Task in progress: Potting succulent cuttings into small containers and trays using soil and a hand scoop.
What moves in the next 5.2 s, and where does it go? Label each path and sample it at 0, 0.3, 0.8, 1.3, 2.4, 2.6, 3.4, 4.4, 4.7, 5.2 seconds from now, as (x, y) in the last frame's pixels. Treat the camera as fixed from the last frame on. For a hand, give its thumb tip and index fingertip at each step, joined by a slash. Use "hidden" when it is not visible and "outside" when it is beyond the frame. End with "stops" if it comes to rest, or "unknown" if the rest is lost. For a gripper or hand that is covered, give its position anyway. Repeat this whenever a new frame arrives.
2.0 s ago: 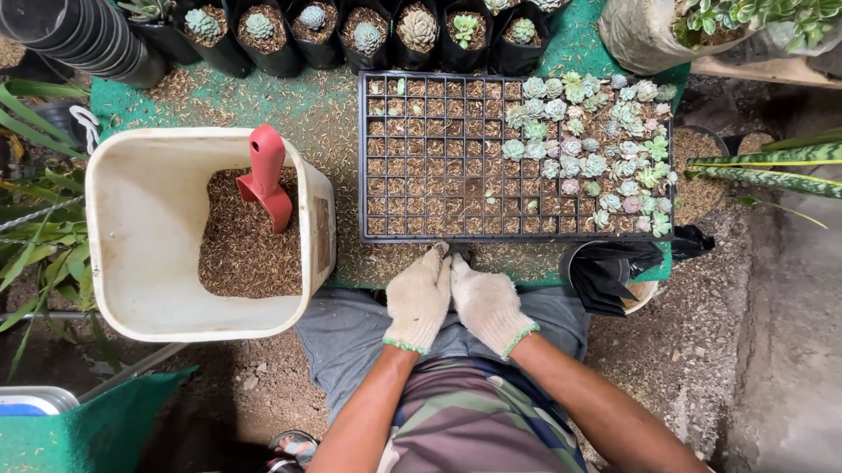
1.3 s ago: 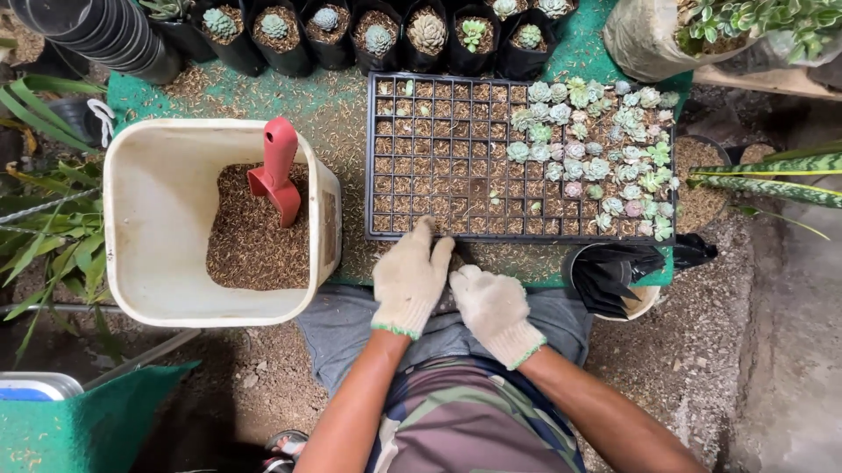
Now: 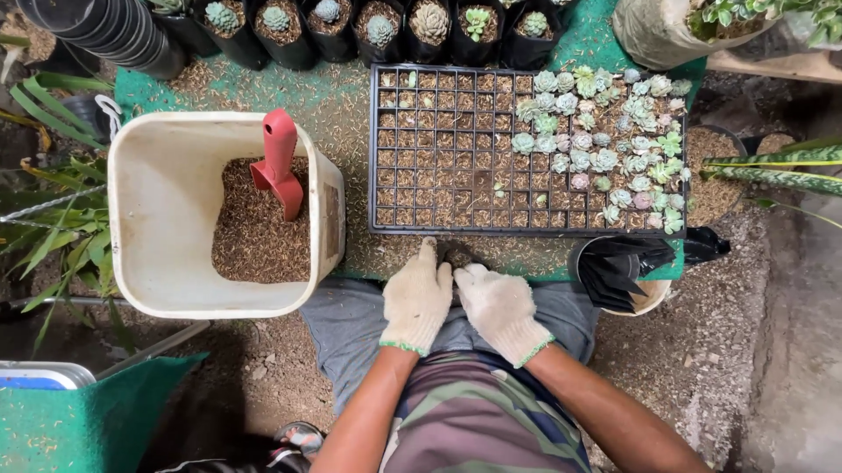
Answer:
red plastic hand scoop: (279, 168) (279, 168) (279, 168) (279, 168) (279, 168) (279, 168) (279, 168) (272, 193) (256, 204) (282, 173)
left hand: (446, 265)/(431, 251) (446, 264)/(445, 238) (452, 264)/(450, 248) (445, 250)/(437, 257) (437, 248)/(434, 254) (437, 251)/(440, 244) (432, 246)/(421, 254) (57, 250)/(72, 249) (37, 254)/(69, 251) (64, 230)/(65, 223)
right hand: (459, 288)/(467, 290) (458, 285)/(464, 295) (464, 282)/(463, 264) (459, 278)/(458, 292) (451, 286)/(451, 290) (450, 283)/(450, 283) (468, 275)/(455, 268) (288, 196)/(300, 176) (270, 208)/(286, 190) (235, 203)/(253, 209)

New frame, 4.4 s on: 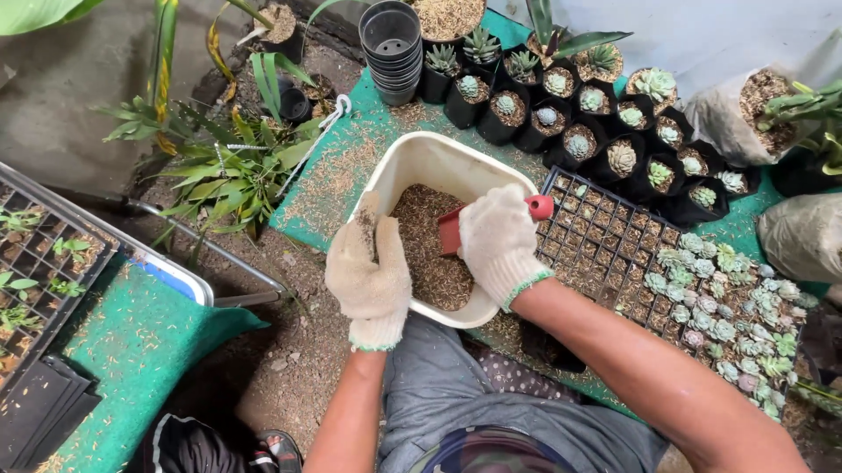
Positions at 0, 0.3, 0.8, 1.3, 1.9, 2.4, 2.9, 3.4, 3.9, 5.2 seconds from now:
red plastic hand scoop: (463, 229) (456, 233) (491, 220) (435, 240) (481, 224) (572, 282) (644, 397) (620, 413) (627, 393) (716, 339)
left hand: (374, 209)/(378, 212) (374, 208)/(381, 214) (396, 200)/(392, 194) (356, 206)/(339, 206) (401, 183)/(402, 153) (527, 241)/(522, 196) (599, 337)/(590, 314) (574, 353)/(579, 337) (548, 362)/(569, 336) (584, 365)/(588, 360)
right hand: (478, 238)/(498, 228) (472, 242)/(491, 234) (445, 225)/(453, 236) (446, 224)/(473, 239) (519, 214)/(521, 240) (581, 324)/(588, 238) (668, 441)/(671, 380) (628, 442)/(627, 389) (639, 423)/(641, 371) (754, 381)/(762, 331)

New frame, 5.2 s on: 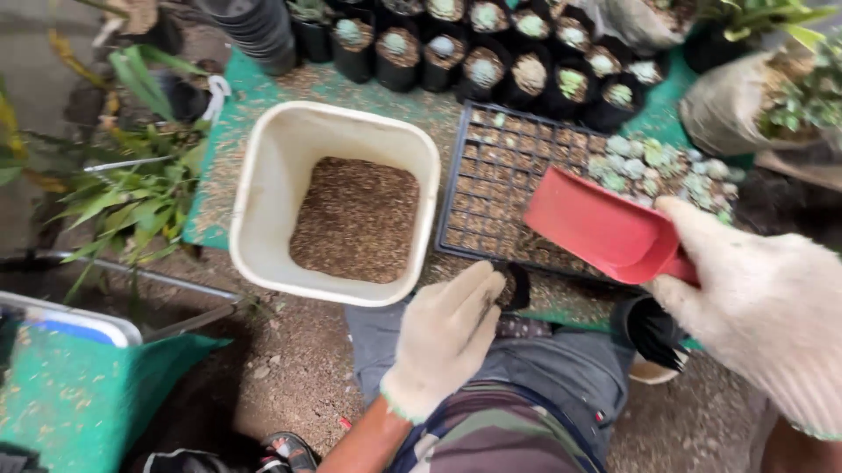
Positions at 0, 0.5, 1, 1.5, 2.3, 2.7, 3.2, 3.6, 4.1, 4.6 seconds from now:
red plastic hand scoop: (624, 238) (404, 147) (424, 172) (378, 205) (397, 183) (528, 252) (576, 318) (572, 305) (572, 302) (488, 219)
left hand: (495, 301)/(501, 294) (228, 201)/(224, 179) (281, 170)/(280, 148) (299, 176)/(290, 163) (299, 147)/(305, 113) (467, 274)/(472, 222) (510, 320)/(507, 296) (515, 324)/(504, 292) stops
right hand: (662, 270)/(662, 218) (381, 160)/(375, 163) (373, 188)/(366, 196) (376, 212)/(347, 168) (403, 223)/(392, 153) (562, 286)/(557, 222) (615, 345)/(600, 293) (600, 318)/(586, 278) (625, 322)/(591, 291) (545, 240)/(559, 237)

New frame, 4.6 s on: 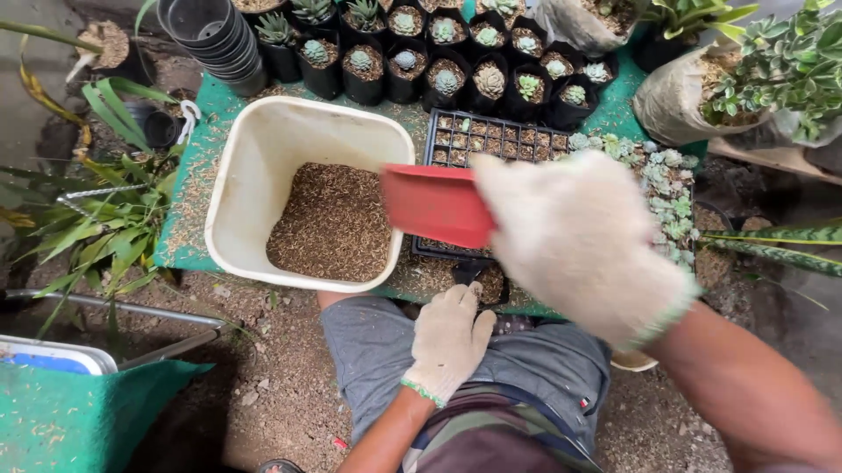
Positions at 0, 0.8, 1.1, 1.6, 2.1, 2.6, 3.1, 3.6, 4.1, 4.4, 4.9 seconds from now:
red plastic hand scoop: (454, 208) (300, 173) stops
small black plastic grow bag: (483, 282) (492, 279) (494, 278) (494, 282) (494, 280) (491, 276) (485, 273) (493, 280) (497, 280) stops
left hand: (491, 314)/(476, 286) (485, 275)/(473, 258) (482, 278)/(471, 275) (490, 276)/(486, 274) (494, 278)/(488, 277) (483, 284)/(474, 268) (484, 285)/(483, 261) (488, 287)/(473, 251) (503, 283)/(478, 232) (494, 281)/(482, 231) (504, 289)/(486, 238)
right hand: (499, 213)/(510, 208) (499, 286)/(514, 275) (516, 272)/(516, 266) (489, 278)/(499, 272) (498, 276)/(497, 269) (480, 278)/(499, 266) (491, 278)/(495, 270) (514, 268)/(510, 264) (505, 268)/(505, 271) (502, 273)/(504, 273) (517, 274)/(516, 276)

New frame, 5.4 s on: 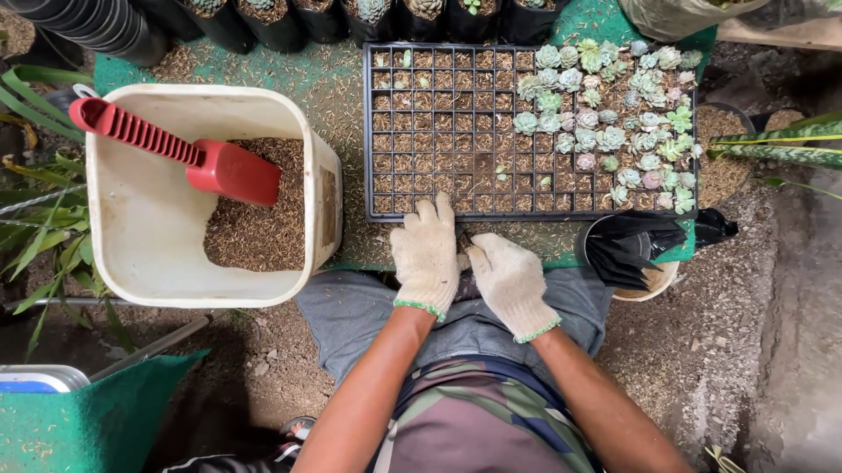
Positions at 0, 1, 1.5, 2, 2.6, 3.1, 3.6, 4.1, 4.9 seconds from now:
left hand: (455, 255)/(437, 197) (448, 258)/(433, 217) (450, 244)/(445, 223) (441, 235)/(441, 219) (453, 236)/(446, 238) (453, 232)/(444, 242) (449, 252)/(424, 212) (449, 240)/(435, 229) (442, 228)/(428, 219)
right hand: (471, 246)/(472, 245) (470, 251)/(474, 236) (453, 243)/(466, 227) (450, 246)/(463, 230) (457, 231)/(471, 226) (454, 250)/(477, 241) (459, 242)/(473, 230) (455, 243)/(473, 225) (463, 225)/(474, 214)

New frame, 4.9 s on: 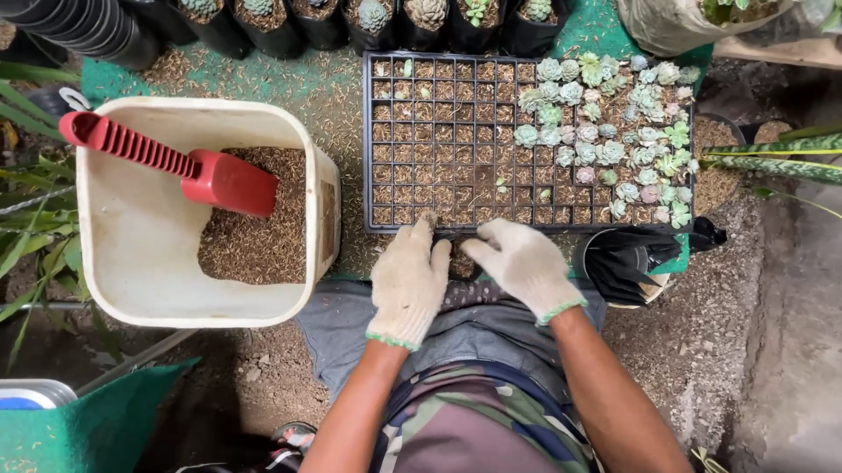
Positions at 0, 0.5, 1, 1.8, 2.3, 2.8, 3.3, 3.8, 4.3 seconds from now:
red plastic hand scoop: (203, 173) (203, 173) (156, 144) (281, 146) (247, 227) (268, 198) (448, 230) (536, 287) (525, 272)
left hand: (444, 245)/(430, 235) (178, 250)/(175, 223) (116, 247)/(144, 259) (97, 250)/(93, 228) (71, 249)/(43, 220) outside (304, 277)/(300, 191) (431, 303)/(452, 272) (422, 294)/(435, 295)
right hand: (466, 242)/(476, 231) (392, 202)/(379, 188) (162, 201)/(162, 204) (272, 169)/(260, 165) (222, 232)/(223, 220) (259, 220)/(279, 226) (471, 267)/(477, 237) (562, 310)/(569, 297) (552, 292)/(556, 280)

